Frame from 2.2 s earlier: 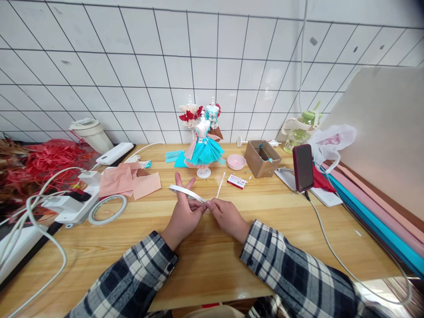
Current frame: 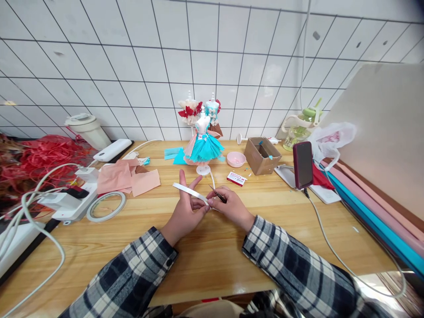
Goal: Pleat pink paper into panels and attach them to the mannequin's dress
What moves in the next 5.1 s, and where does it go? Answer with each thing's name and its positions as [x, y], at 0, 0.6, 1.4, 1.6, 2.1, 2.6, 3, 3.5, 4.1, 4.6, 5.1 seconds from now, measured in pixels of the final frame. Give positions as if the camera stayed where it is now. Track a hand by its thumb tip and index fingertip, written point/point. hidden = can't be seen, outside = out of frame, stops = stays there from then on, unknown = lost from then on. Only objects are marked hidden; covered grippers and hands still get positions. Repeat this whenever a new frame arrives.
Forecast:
left hand: [211, 205]/[183, 173] [207, 202]/[188, 172] [205, 197]/[178, 171] [201, 193]/[172, 170] [204, 195]/[175, 171] [206, 199]/[178, 172] [206, 199]/[179, 171] stops
right hand: [208, 201]/[208, 200] [212, 199]/[212, 200] [215, 193]/[210, 186] [211, 196]/[211, 205] [212, 195]/[214, 212] [209, 197]/[215, 213] [208, 199]/[217, 213] [208, 199]/[216, 215] [207, 199]/[213, 215] stops

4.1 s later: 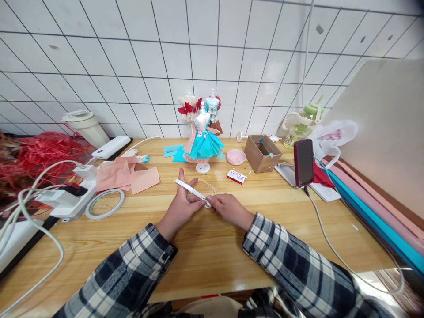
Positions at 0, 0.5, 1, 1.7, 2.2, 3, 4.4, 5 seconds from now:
curled white tape strip: [212, 187] [212, 187] [211, 188] [212, 188] [213, 187] [210, 193] [208, 202] [207, 204]
right hand: [207, 197]/[213, 213] [206, 197]/[211, 211] [207, 197]/[211, 212] [207, 197]/[211, 211] [206, 197]/[205, 209] stops

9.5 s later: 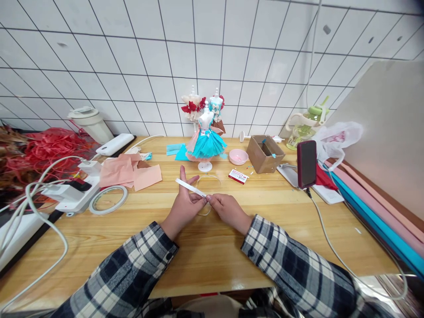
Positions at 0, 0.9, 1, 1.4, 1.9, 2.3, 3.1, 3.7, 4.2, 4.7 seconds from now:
right hand: [207, 197]/[209, 209] [208, 196]/[213, 211] [208, 196]/[213, 211] [208, 196]/[210, 210] [208, 196]/[209, 209] [207, 197]/[211, 211] [207, 196]/[209, 210] [208, 196]/[211, 210] [209, 198]/[209, 199] [215, 191]/[220, 202]

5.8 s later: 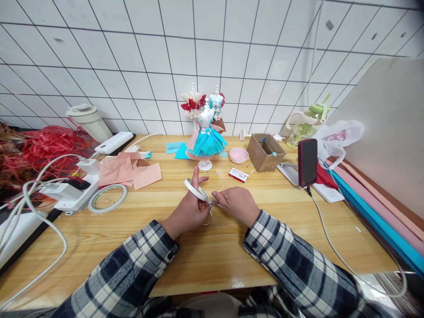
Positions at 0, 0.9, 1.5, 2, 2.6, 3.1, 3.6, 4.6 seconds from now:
thin white tape roll: [195, 190] [195, 191] [189, 186] [175, 176] [174, 170] [168, 166] [162, 154] [157, 154]
small black thread snips: [214, 201] [215, 201] [219, 189] [229, 177] [236, 171] stops
curled white tape strip: [209, 213] [210, 214] [208, 206] [194, 194] [196, 198] [210, 171] [224, 180] [224, 187]
left hand: [210, 205]/[202, 170] [210, 205]/[201, 170] [207, 200]/[190, 169] [192, 186]/[173, 165] [191, 196]/[171, 167] [170, 170]/[168, 158] [152, 152]/[162, 147] [168, 163]/[168, 157]
right hand: [213, 193]/[222, 203] [214, 193]/[223, 202] [222, 183]/[220, 194] [232, 182]/[228, 180] [199, 197]/[199, 198] [223, 170]/[223, 174] [231, 182]/[233, 188] [226, 197]/[230, 202]

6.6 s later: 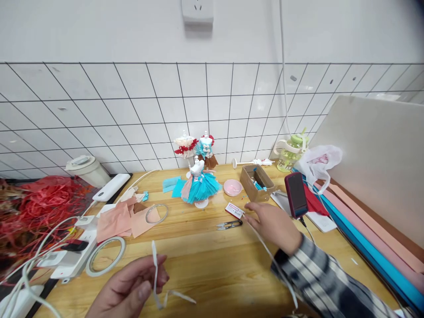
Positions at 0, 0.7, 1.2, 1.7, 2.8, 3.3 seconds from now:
small red and white box: [235, 211] [240, 214] [240, 211] [229, 204] stops
curled white tape strip: [157, 278] [229, 257] [274, 230] hidden hidden hidden
long white tape strip: [273, 259] [275, 303] [274, 263] [259, 229] [239, 211] [243, 213]
left hand: [148, 276]/[156, 258] [230, 255]/[234, 244] [231, 221]/[242, 216] [227, 208]/[232, 207] [231, 212]/[233, 205] [232, 212]/[233, 208]
right hand: [244, 216]/[244, 210] [234, 242]/[233, 241] [271, 221]/[267, 218] unknown

